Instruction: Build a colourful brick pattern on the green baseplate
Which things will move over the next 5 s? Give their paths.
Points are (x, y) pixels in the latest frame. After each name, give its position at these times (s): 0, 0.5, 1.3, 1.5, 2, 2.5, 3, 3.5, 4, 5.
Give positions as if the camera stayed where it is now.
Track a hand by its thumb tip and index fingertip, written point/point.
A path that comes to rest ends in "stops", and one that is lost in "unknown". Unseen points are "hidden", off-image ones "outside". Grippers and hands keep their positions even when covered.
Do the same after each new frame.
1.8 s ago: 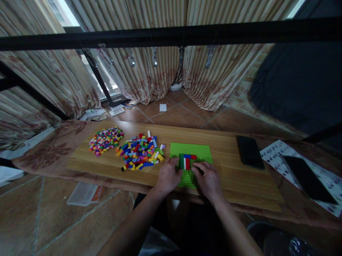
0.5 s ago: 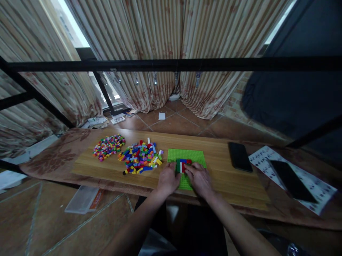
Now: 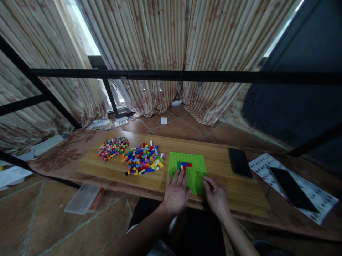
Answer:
long light blue brick: hidden hidden hidden hidden hidden hidden hidden (144, 156) (140, 167) (144, 177)
left hand: (190, 191)/(188, 175) (185, 189)/(182, 173) (172, 159)/(176, 153) (173, 160)/(176, 154) (177, 160)/(178, 154) (145, 185)/(142, 173) (127, 179)/(129, 169) (132, 172)/(134, 163) (143, 168)/(146, 169) (146, 176)/(146, 176)
right hand: (206, 181)/(202, 178) (204, 179)/(201, 176) (205, 160)/(198, 152) (204, 161)/(198, 152) (202, 163)/(199, 155) (198, 164)/(200, 157) (139, 167)/(137, 162) (145, 159)/(145, 156) (142, 170)/(142, 170) (158, 172)/(160, 166)

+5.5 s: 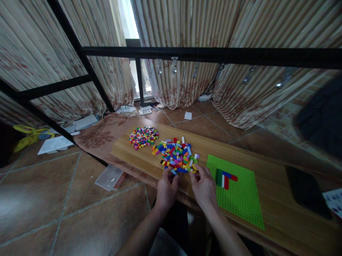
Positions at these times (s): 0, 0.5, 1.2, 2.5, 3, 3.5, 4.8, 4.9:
left hand: (177, 176)/(174, 168) (177, 174)/(174, 165) (179, 168)/(178, 161) (198, 150)/(200, 152) (191, 151)/(194, 151) (191, 146)/(190, 147) (183, 148)/(185, 146) (182, 148)/(185, 146)
right hand: (193, 172)/(193, 164) (189, 160)/(185, 156) (184, 165)/(180, 158) (198, 157)/(200, 151) (199, 156)/(199, 150) (194, 159)/(191, 153) (189, 151)/(187, 148) (190, 150)/(189, 147)

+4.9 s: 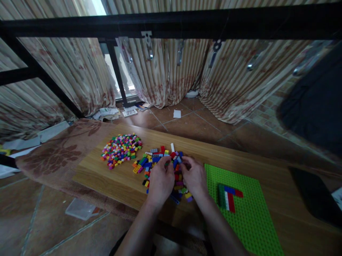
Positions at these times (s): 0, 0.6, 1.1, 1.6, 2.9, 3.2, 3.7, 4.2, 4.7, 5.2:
left hand: (172, 163)/(174, 159) (150, 156)/(149, 149) (145, 160)/(138, 153) (152, 160)/(147, 154) (157, 160)/(159, 154) (159, 159)/(160, 154) (161, 159)/(160, 155) (163, 160)/(163, 155) (161, 160)/(162, 155) (168, 160)/(168, 156)
right hand: (182, 163)/(180, 158) (185, 164)/(182, 160) (175, 168)/(175, 159) (174, 168)/(175, 164) (173, 168)/(170, 167) (173, 167)/(171, 168) (173, 167)/(172, 167) (174, 165)/(172, 166) (179, 163)/(174, 163) (179, 159)/(178, 155)

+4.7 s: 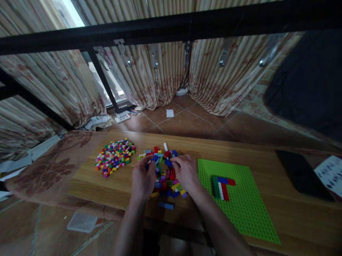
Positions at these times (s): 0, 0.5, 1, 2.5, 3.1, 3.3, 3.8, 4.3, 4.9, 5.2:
dark blue brick: hidden hidden hidden hidden (165, 161) (169, 166) (171, 170) (185, 160) (176, 168) (173, 172)
white brick: hidden (169, 160) (171, 164) (166, 170) hidden hidden hidden hidden hidden hidden
dark green brick: hidden hidden hidden hidden (162, 162) (165, 165) (167, 169) (162, 165) hidden hidden
left hand: (154, 161)/(155, 157) (160, 161)/(161, 156) (177, 169)/(178, 165) (147, 163)/(143, 165) (169, 166)/(162, 164) (170, 167)/(164, 169) (172, 171)/(170, 169) (164, 166)/(164, 162) (141, 158)/(136, 153) (145, 157)/(140, 153)
right hand: (172, 162)/(168, 162) (171, 159)/(170, 154) (173, 163)/(171, 159) (175, 167)/(173, 164) (166, 172)/(167, 158) (168, 174)/(168, 161) (170, 177)/(167, 167) (188, 163)/(182, 154) (176, 172)/(173, 165) (174, 174)/(169, 168)

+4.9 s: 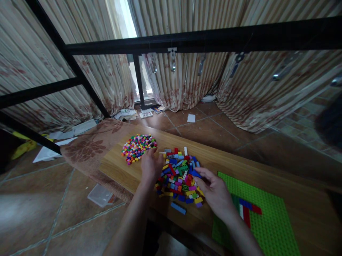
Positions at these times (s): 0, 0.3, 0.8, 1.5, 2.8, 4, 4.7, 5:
dark blue brick: (196, 174) (192, 177) (195, 175) (251, 176) (259, 213) (257, 213) (256, 212) (255, 210)
left hand: (162, 155)/(158, 149) (165, 155)/(161, 150) (164, 156)/(164, 152) (172, 151)/(171, 148) (238, 195)/(246, 187) (247, 203)/(252, 190) (250, 206)/(252, 192) (249, 205)/(254, 195)
right hand: (195, 177)/(193, 170) (193, 178)/(188, 172) (196, 178)/(191, 171) (253, 181)/(249, 175) (275, 221)/(269, 210) (266, 214)/(262, 215) (262, 211)/(260, 215) (262, 211)/(260, 215)

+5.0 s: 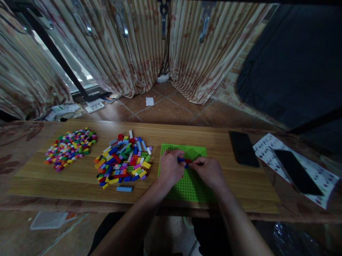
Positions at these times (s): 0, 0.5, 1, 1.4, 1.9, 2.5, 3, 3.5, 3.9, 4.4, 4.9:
yellow brick: (146, 165) (146, 165) (146, 165) (146, 165) (146, 165) (146, 165) (150, 166) (189, 167) stops
left hand: (182, 163)/(185, 154) (178, 158)/(182, 152) (168, 160)/(172, 154) (167, 159)/(173, 152) (168, 159)/(174, 152) (84, 147)/(104, 141) (111, 146)/(119, 144) (166, 160)/(170, 156) (175, 161)/(178, 155) (180, 163)/(180, 156) (181, 163)/(179, 153)
right hand: (190, 164)/(191, 167) (195, 160)/(196, 164) (208, 156)/(205, 156) (208, 153)/(206, 152) (205, 150)/(205, 148) (150, 168)/(148, 166) (153, 168)/(151, 165) (190, 170)/(188, 169) (191, 169)/(189, 167) (192, 166)/(192, 166) (192, 165)/(192, 164)

